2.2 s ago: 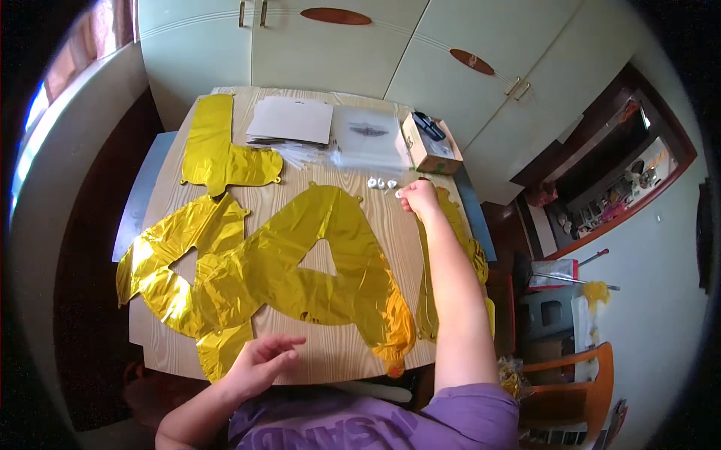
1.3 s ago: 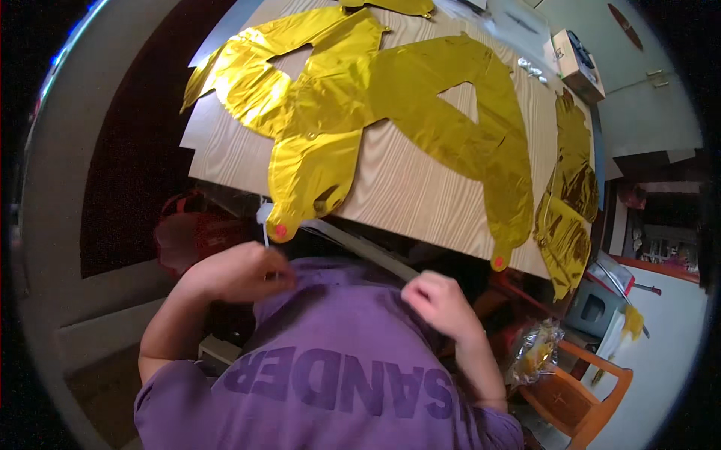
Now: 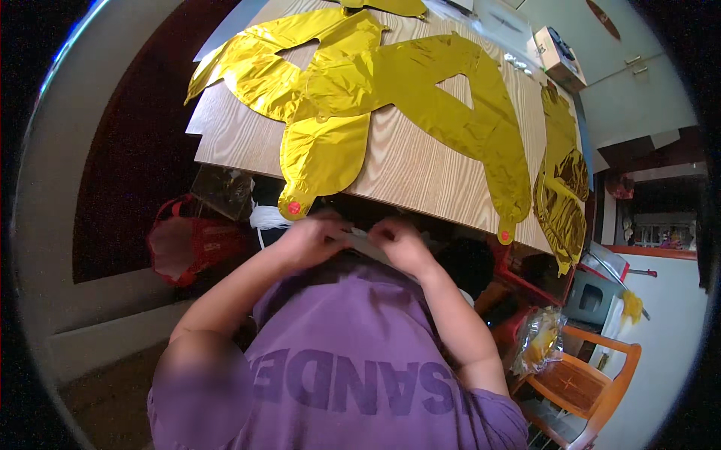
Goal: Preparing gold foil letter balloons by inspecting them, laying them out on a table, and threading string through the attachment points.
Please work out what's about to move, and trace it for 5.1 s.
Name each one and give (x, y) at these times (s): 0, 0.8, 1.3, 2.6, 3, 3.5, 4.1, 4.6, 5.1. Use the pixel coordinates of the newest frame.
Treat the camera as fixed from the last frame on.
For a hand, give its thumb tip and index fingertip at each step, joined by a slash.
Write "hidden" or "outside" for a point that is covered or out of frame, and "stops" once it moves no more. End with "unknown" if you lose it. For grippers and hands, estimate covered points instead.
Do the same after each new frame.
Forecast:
white ribbon: (356, 234) (367, 262) (359, 275) (427, 252) (397, 192) (402, 220) (426, 206) (427, 182) (418, 174)
left hand: (346, 245)/(351, 231) (366, 295)/(382, 281) (349, 291)/(347, 285) (392, 288)/(420, 289) (376, 203)/(403, 181) (383, 234)/(409, 225) (410, 224)/(430, 216) (399, 194)/(413, 188) (408, 186)/(416, 178)
right hand: (370, 238)/(371, 236) (385, 287)/(366, 256) (373, 277)/(368, 272) (440, 217)/(443, 214) (407, 280)/(405, 275) (408, 258)/(412, 254) (436, 249)/(438, 250) (429, 259)/(434, 255) (420, 262)/(424, 261)

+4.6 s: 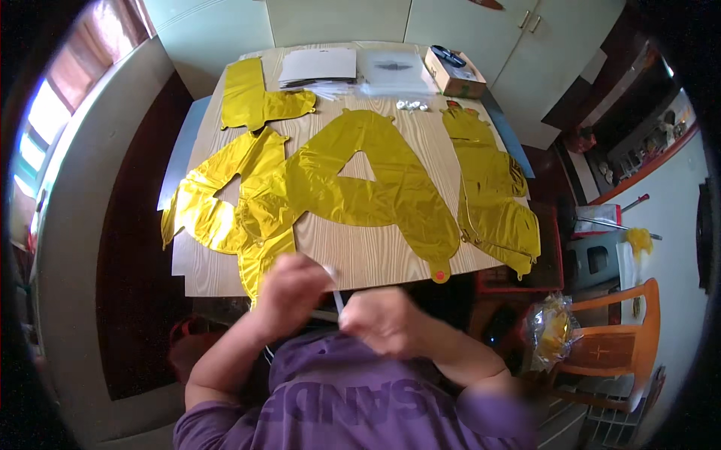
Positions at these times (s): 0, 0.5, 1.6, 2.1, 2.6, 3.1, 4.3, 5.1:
white ribbon: (331, 276) (325, 271) (341, 232) (349, 233) (359, 238) (366, 267) (401, 145) (423, 112)
left hand: (322, 288)/(329, 281) (324, 281)/(328, 273) (350, 265)/(355, 261) (344, 240)/(356, 245) (355, 245)/(371, 241) (360, 284)/(368, 286) (373, 155)/(377, 156) (328, 356)/(336, 356)
right hand: (343, 331)/(349, 326) (346, 333)/(349, 331) (362, 309)/(365, 307) (361, 261)/(362, 262) (362, 252)/(361, 268) (371, 272)/(383, 260) (404, 149)/(405, 149) (411, 334)/(411, 330)

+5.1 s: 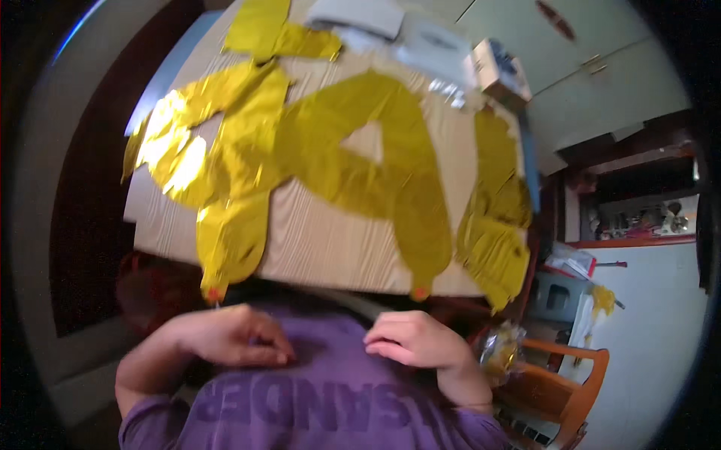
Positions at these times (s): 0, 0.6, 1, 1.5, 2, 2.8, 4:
white ribbon: hidden hidden (286, 292) (313, 337) (321, 323) (306, 320) (339, 329)
left hand: (282, 361)/(289, 359) (264, 293)/(267, 284) (270, 294)/(271, 289) (300, 349)/(310, 345) (294, 345)/(294, 345) (296, 334)/(303, 336) (323, 331)/(328, 331)
right hand: (374, 350)/(374, 345) (305, 290)/(309, 280) (296, 307)/(297, 297) (314, 351)/(318, 342) (337, 307)/(335, 308) (314, 334)/(313, 327) (341, 330)/(345, 332)

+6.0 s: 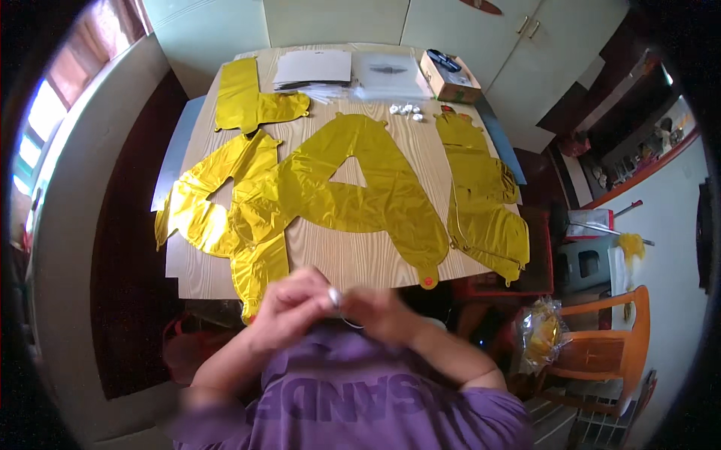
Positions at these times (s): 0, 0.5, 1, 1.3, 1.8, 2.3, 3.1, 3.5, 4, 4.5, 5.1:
white ribbon: (335, 297) (343, 296) (355, 297) (344, 284) (342, 270) (354, 275) (419, 133) (417, 118) stops
left hand: (335, 304)/(339, 304) (340, 297)/(348, 298) (345, 300)/(350, 306) (335, 288)/(346, 289) (336, 277)/(347, 276) (345, 290)/(349, 288) (340, 234)/(349, 231) (329, 253)/(338, 251) (301, 338)/(300, 335) (299, 323)/(299, 317) (303, 317)/(303, 312)
right hand: (342, 310)/(346, 310) (346, 301)/(351, 302) (350, 281)/(353, 283) (345, 282)/(347, 282) (350, 275)/(341, 283) (364, 288)/(368, 280) (419, 132)/(421, 134) (437, 119)/(435, 121) (365, 318)/(365, 314) (336, 309)/(337, 304) (337, 309)/(340, 305)

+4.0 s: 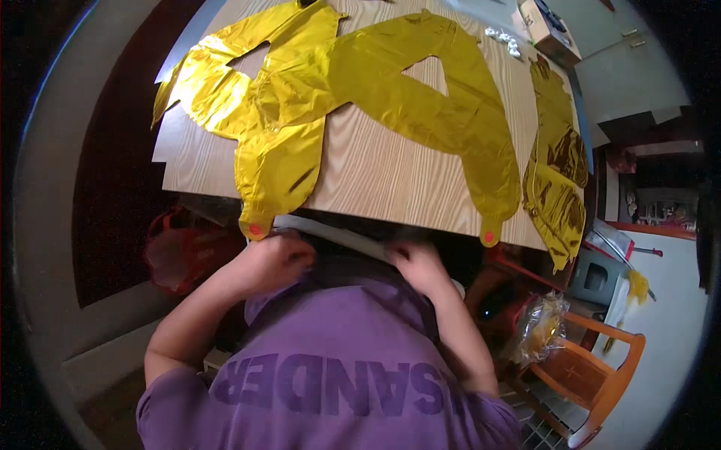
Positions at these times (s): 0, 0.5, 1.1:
left hand: (310, 263)/(309, 258) (309, 239)/(310, 231) (314, 233)/(315, 226)
right hand: (390, 253)/(390, 249) (355, 231)/(357, 226) (356, 231)/(359, 227)

